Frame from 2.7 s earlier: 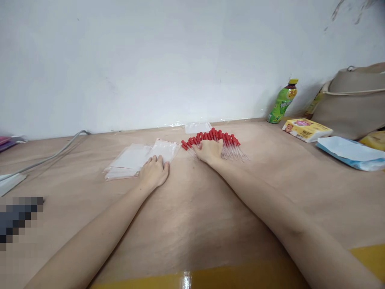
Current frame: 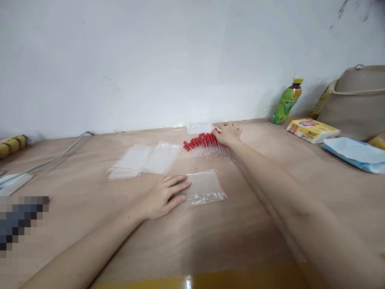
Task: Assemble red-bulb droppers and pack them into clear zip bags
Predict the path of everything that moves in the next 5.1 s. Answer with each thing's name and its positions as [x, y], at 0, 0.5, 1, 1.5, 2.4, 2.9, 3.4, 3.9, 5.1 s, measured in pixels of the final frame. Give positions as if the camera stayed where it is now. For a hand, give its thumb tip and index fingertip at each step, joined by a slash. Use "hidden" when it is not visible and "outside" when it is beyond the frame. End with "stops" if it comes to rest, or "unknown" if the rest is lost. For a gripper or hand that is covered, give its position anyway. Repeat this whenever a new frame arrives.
clear zip bag: [201, 188] [201, 187] [201, 185] [202, 185] [201, 185] [203, 183] [203, 182] stops
red-bulb dropper: [218, 133] [233, 134] [220, 175] [216, 182] [206, 189] stops
red-bulb dropper: hidden hidden hidden hidden hidden hidden [224, 136] [222, 135] [211, 179]
left hand: [184, 198]/[192, 184] [184, 197]/[192, 183] [186, 200]/[190, 176] [188, 200]/[194, 177] [190, 199]/[190, 191] [189, 197]/[194, 190] [187, 192]/[194, 186] [186, 194]/[194, 185] [188, 193]/[193, 179]
right hand: [214, 130]/[217, 130] [232, 127]/[231, 128] [230, 166]/[231, 165] [225, 183]/[223, 180] [218, 188]/[220, 187] [221, 177]/[221, 170] [222, 133]/[221, 131] [220, 127]/[219, 127] [224, 178]/[223, 177]

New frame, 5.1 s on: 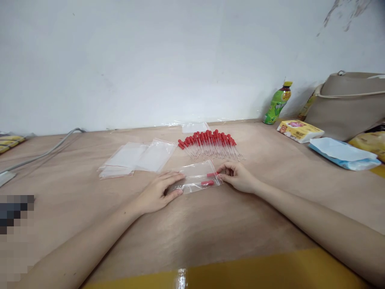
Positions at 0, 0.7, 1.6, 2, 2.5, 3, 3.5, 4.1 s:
red-bulb dropper: hidden hidden [232, 147] [213, 168] [202, 174] [198, 178] stops
red-bulb dropper: hidden hidden hidden hidden hidden hidden [219, 137] [230, 153]
right hand: [218, 175]/[217, 175] [224, 147]/[221, 145] [234, 133]/[236, 137] [223, 161]/[225, 161] [213, 172]/[209, 171] [220, 157]/[217, 156] [214, 131]/[215, 135] [237, 140]/[240, 143]

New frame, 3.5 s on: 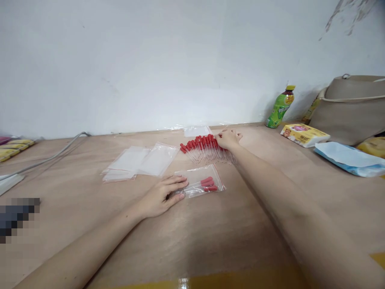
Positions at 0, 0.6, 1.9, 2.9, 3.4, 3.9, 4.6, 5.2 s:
clear zip bag: [199, 181] [198, 181] [200, 180] [200, 182] [200, 181] [199, 181] [200, 182] [202, 174]
red-bulb dropper: [221, 140] [232, 157] [203, 176] [199, 179] [199, 179] [199, 179] [199, 179] hidden
red-bulb dropper: hidden hidden hidden [220, 137] [229, 160] [206, 173] [197, 177] hidden
left hand: [183, 195]/[190, 183] [183, 195]/[191, 184] [184, 194]/[190, 179] [184, 195]/[190, 181] [183, 195]/[190, 180] [183, 195]/[189, 177] [184, 195]/[191, 180] [164, 171]/[166, 164]
right hand: [216, 135]/[217, 138] [239, 145]/[242, 147] [216, 173]/[210, 174] [218, 126]/[220, 128] [234, 151]/[239, 152] [215, 172]/[217, 168] [210, 168]/[211, 165] [214, 163]/[219, 166]

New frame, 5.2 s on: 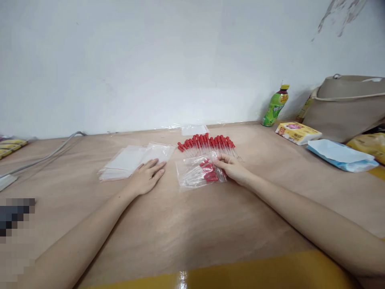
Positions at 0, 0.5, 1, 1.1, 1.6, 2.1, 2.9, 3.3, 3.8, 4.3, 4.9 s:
clear zip bag: [200, 172] [181, 171] [164, 160] stops
clear zip bag: [156, 155] [139, 159] [134, 155] [138, 152] [195, 187] [196, 188] [196, 186] [195, 184] [196, 184] [193, 183] [199, 182]
stack of clear zip bags: [131, 161] [124, 165] [121, 165] [125, 163] stops
red-bulb dropper: hidden hidden hidden hidden [214, 140] [212, 134] [222, 166] [208, 181] [203, 187] [197, 189] [200, 192]
left hand: [162, 170]/[164, 163] [154, 164]/[149, 167] [149, 163]/[144, 158] [150, 163]/[146, 155] [178, 203]/[191, 190] [181, 201]/[192, 188] [182, 200]/[192, 183] [183, 199]/[192, 181] [184, 201]/[191, 189] stops
right hand: [211, 161]/[216, 164] [194, 167]/[197, 164] [165, 165]/[169, 167] [177, 168]/[182, 170] [209, 136]/[209, 138] [211, 129]/[212, 130] [224, 161]/[229, 159] [216, 184]/[219, 178] [213, 187]/[210, 188] [208, 189]/[212, 190] [213, 177]/[215, 171]

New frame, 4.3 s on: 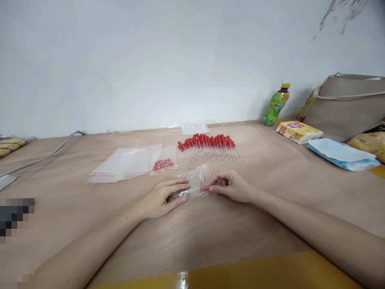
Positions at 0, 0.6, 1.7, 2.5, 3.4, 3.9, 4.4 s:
red-bulb dropper: hidden hidden hidden [211, 179] [200, 184] [198, 187] [198, 187]
left hand: [184, 199]/[193, 187] [183, 198]/[191, 188] [182, 199]/[192, 188] [184, 201]/[191, 181] [183, 200]/[190, 180] [183, 200]/[185, 191] [183, 198]/[186, 190]
right hand: [209, 189]/[213, 189] [213, 177]/[216, 170] unknown

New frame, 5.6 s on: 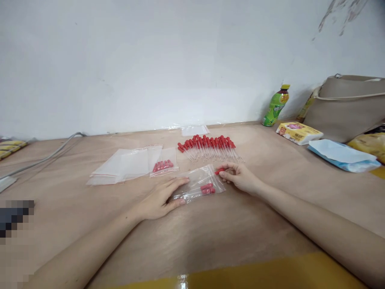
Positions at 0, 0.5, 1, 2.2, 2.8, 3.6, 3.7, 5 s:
red-bulb dropper: [212, 174] [197, 185] stops
red-bulb dropper: hidden hidden [218, 146] [233, 140] [210, 173] [195, 180] stops
right hand: [218, 174]/[217, 170] [213, 180]/[206, 173] [215, 147]/[213, 148] [232, 132]/[232, 132] [215, 171]/[218, 167] [217, 158]/[216, 158] [214, 152]/[214, 154] [217, 161]/[217, 153]

